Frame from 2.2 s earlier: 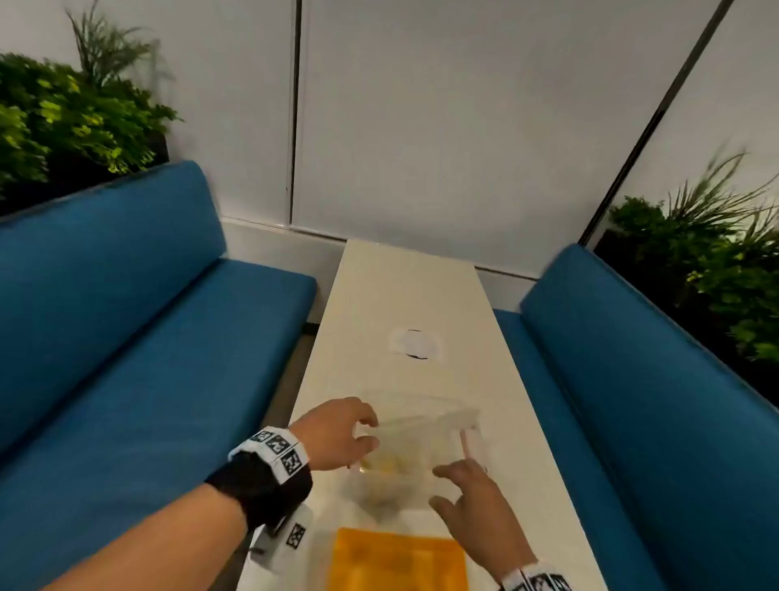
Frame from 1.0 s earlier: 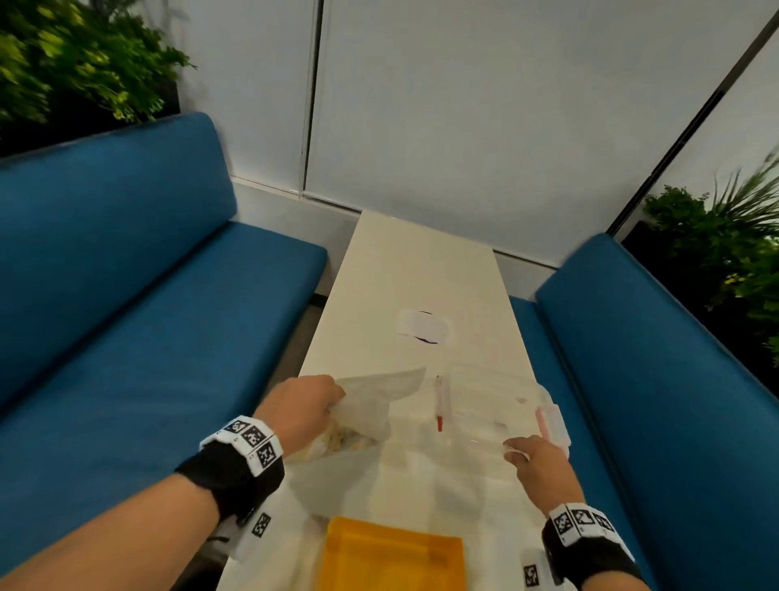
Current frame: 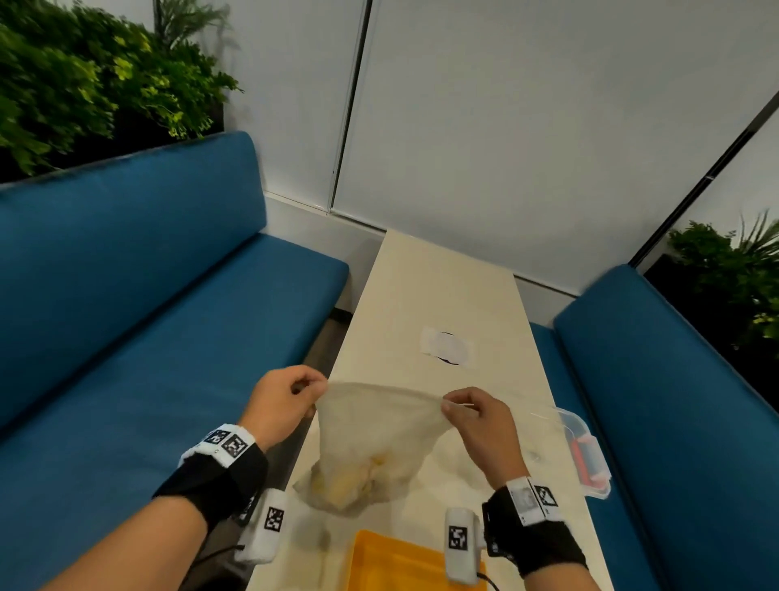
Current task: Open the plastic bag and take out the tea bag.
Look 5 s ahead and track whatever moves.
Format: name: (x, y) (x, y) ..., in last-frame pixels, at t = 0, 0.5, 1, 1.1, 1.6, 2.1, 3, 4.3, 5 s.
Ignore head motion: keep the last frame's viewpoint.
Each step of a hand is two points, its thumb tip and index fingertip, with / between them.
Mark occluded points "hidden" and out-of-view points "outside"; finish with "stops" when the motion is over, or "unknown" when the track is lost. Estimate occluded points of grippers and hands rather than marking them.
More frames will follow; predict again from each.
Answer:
translucent plastic bag: (369, 445) (343, 452) (366, 450) (369, 451) (362, 458) (394, 378) (380, 453) (375, 452) (359, 434)
left hand: (323, 385)/(326, 389) (326, 392)/(329, 392) (308, 402)/(317, 400) (310, 402)/(318, 400) (331, 408)/(326, 410) (331, 319)/(340, 327) (332, 417)/(356, 428) (356, 451)/(377, 437) (354, 462)/(382, 450)
right hand: (445, 405)/(444, 400) (337, 391)/(336, 390) (468, 442)/(464, 443) (463, 443)/(465, 432) (428, 450)/(431, 448) (470, 352)/(470, 349) (418, 461)/(414, 461) (385, 443)/(418, 424) (419, 443)/(400, 438)

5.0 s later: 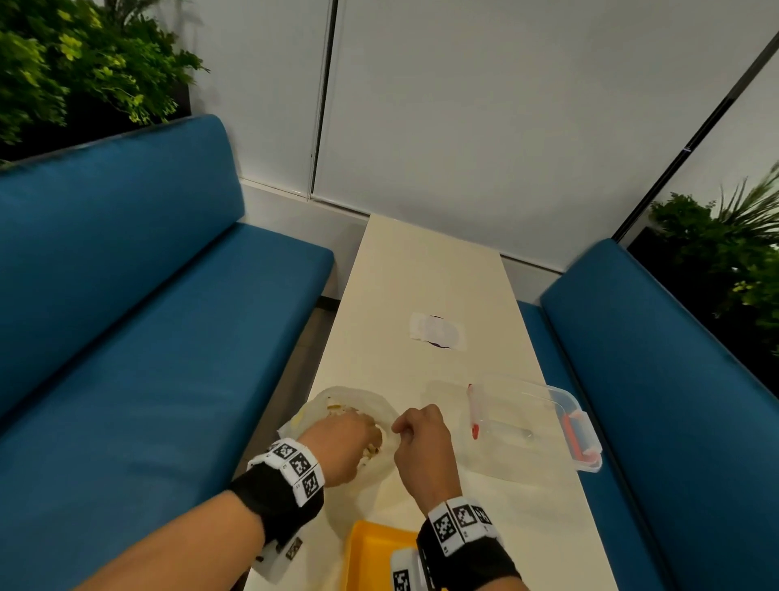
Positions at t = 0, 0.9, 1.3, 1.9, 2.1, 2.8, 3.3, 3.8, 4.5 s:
translucent plastic bag: (351, 426) (356, 424) (355, 425) (358, 432) (357, 435) (372, 468) (350, 446) stops
bunch of tea bags: hidden (367, 447) (372, 448) (371, 445) (370, 445) (374, 421) (384, 401) (398, 398) (398, 406)
left hand: (347, 455)/(375, 441) (360, 461)/(362, 437) (369, 452)/(367, 446) (373, 450)/(371, 442) (360, 441)/(375, 440) (357, 412)/(390, 399) (388, 382)/(394, 368) (403, 379)/(411, 366) (400, 385)/(410, 376)
right hand: (412, 432)/(393, 428) (408, 437)/(389, 431) (411, 433)/(393, 425) (418, 429)/(402, 422) (422, 430)/(404, 421) (420, 429)/(407, 420) (384, 452)/(419, 387) (366, 459)/(377, 408) (391, 471)/(380, 423)

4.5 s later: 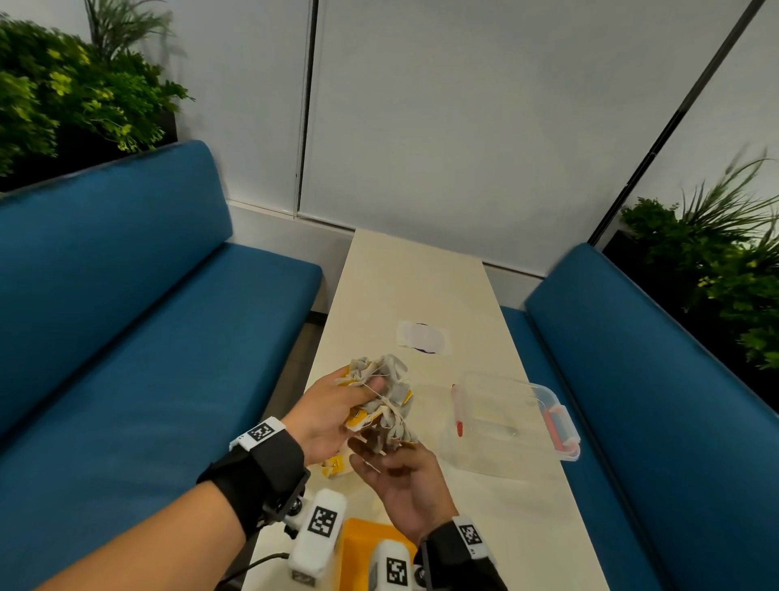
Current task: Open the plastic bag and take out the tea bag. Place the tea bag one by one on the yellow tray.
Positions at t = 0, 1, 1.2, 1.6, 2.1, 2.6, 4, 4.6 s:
bunch of tea bags: (381, 403) (340, 455) (339, 457) (327, 452) (323, 474) (318, 492) (290, 579) outside
tea bag with yellow tag: hidden hidden hidden hidden hidden hidden (373, 532) (351, 549)
left hand: (382, 383)/(391, 375) (324, 414)/(365, 429) (329, 421)/(364, 433) (325, 423)/(357, 436) (321, 434)/(353, 443) (318, 446)/(348, 464) (299, 518)/(333, 536) (328, 573)/outside
right hand: (375, 463)/(365, 421) (348, 471)/(344, 423) (334, 472)/(338, 422) (312, 468)/(329, 418) (328, 459)/(337, 422) (344, 464)/(331, 440) (395, 509)/(377, 514) (363, 533)/(355, 534)

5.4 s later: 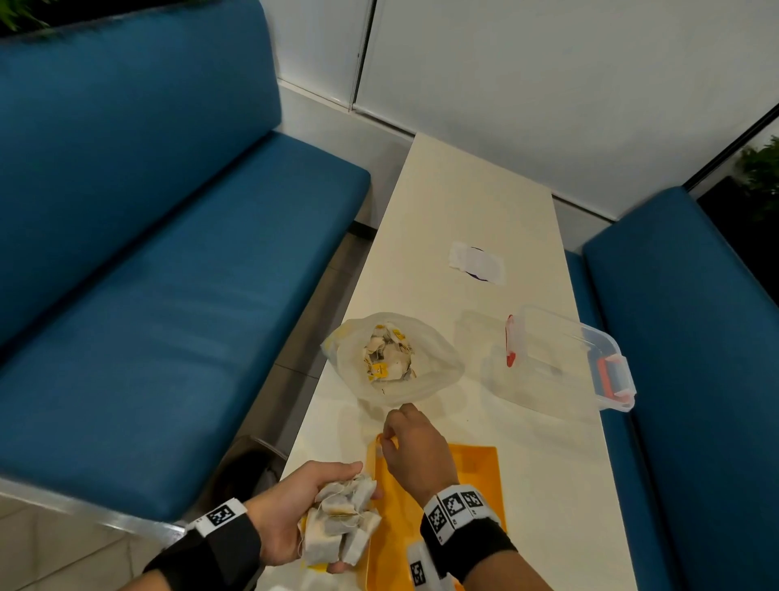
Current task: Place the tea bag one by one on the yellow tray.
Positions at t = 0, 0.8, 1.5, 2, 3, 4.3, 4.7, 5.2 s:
bunch of tea bags: (340, 520) (353, 501) (349, 516) (351, 513) (345, 532) stops
tea bag with yellow tag: hidden hidden (381, 475) (395, 464) (409, 481) (394, 485) stops
left hand: (365, 466)/(382, 497) (377, 438)/(391, 481) (381, 482)/(378, 482) (382, 477)/(392, 479) (381, 505)/(386, 500) (378, 495)/(386, 494) (379, 497)/(387, 498) (375, 499)/(388, 502)
right hand: (385, 431)/(386, 430) (382, 452)/(378, 452) (375, 477)/(376, 462) (395, 463)/(400, 459) (421, 477)/(399, 460) (404, 496)/(381, 471) (400, 496)/(390, 476) (397, 502)/(383, 484)

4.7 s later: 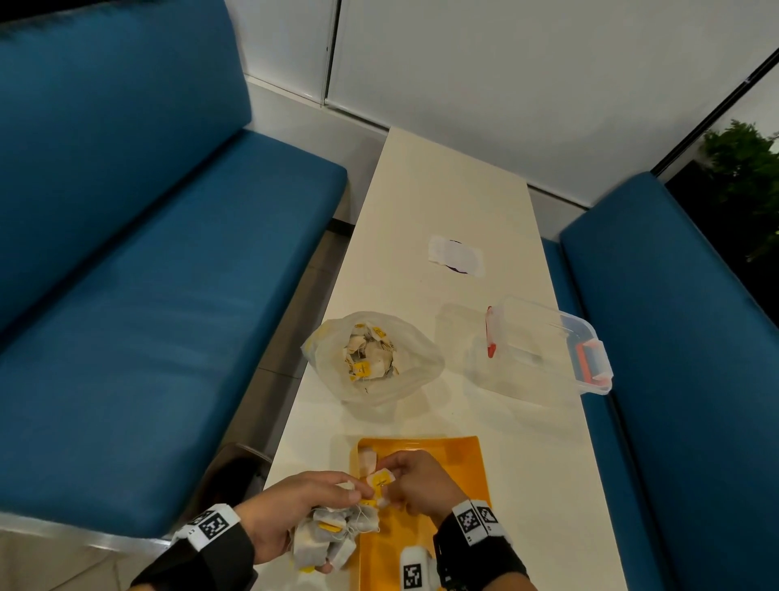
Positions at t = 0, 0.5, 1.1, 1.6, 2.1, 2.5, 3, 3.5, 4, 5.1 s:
bunch of tea bags: (332, 532) (331, 537) (328, 536) (330, 538) (329, 536) (328, 536) (332, 512) (344, 509) (332, 521) (327, 520)
tea bag with yellow tag: (379, 484) (375, 488) (382, 474) (372, 462) stops
tea bag with yellow tag: hidden hidden hidden hidden hidden hidden hidden (375, 490) (370, 499) (401, 476)
left hand: (363, 498)/(373, 498) (360, 501)/(373, 502) (360, 502)/(373, 501) (360, 502)/(373, 502) (363, 519)/(373, 508) (359, 511)/(368, 506) (359, 472)/(367, 474) (374, 475)/(384, 462) (363, 486)/(376, 485) (351, 484)/(367, 482)
right hand: (387, 494)/(377, 475) (385, 500)/(370, 483) (382, 486)/(372, 453) (369, 478)/(378, 467) (374, 460)/(375, 453) (374, 450)/(378, 451) (390, 460)/(388, 463) (370, 482)/(375, 476) (370, 496)/(357, 481) (416, 460)/(410, 458)

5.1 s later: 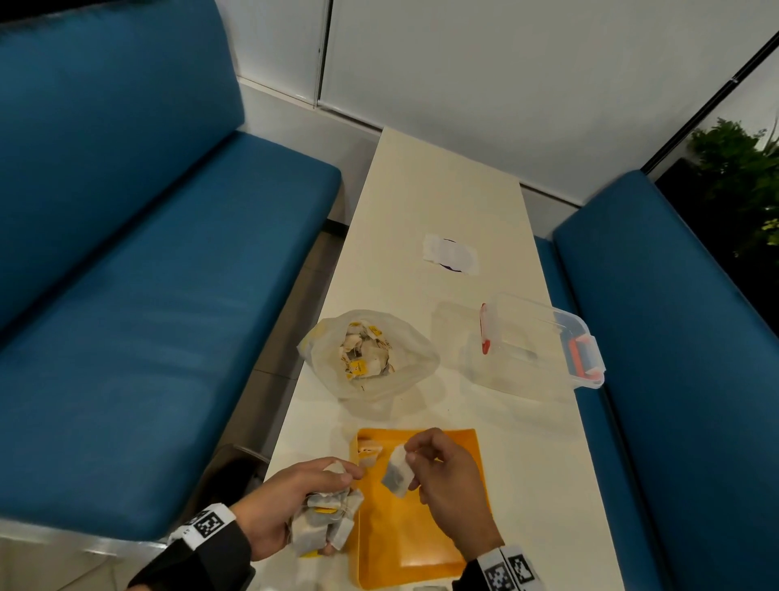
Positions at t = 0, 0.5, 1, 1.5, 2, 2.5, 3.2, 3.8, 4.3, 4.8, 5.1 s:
bunch of tea bags: (325, 515) (324, 513) (321, 512) (324, 513) (328, 516) (333, 521) (333, 505) (346, 498) (343, 492) (342, 480) (341, 479)
tea bag with yellow tag: (398, 472) (418, 481) (410, 486) (376, 478) (370, 482) (371, 460) (368, 450) hidden hidden hidden hidden
tea bag with yellow tag: hidden hidden hidden hidden hidden hidden hidden (350, 472) (351, 461) (355, 434) (347, 424)
left hand: (349, 479)/(365, 478) (349, 479)/(361, 477) (347, 480)/(360, 478) (349, 477)/(361, 475) (354, 479)/(365, 479) (362, 485)/(372, 481) (359, 452)/(371, 469) (366, 423)/(382, 463) (360, 430)/(378, 464) (355, 423)/(375, 450) (353, 423)/(369, 450)
right hand: (413, 456)/(406, 453) (431, 479)/(427, 481) (412, 482)/(419, 483) (386, 480)/(379, 480) (385, 479)/(367, 485) (377, 461)/(375, 460) (379, 451)/(384, 448) (350, 466)/(346, 458) (364, 454)/(363, 454) (376, 426)/(375, 428) (370, 414)/(370, 419)

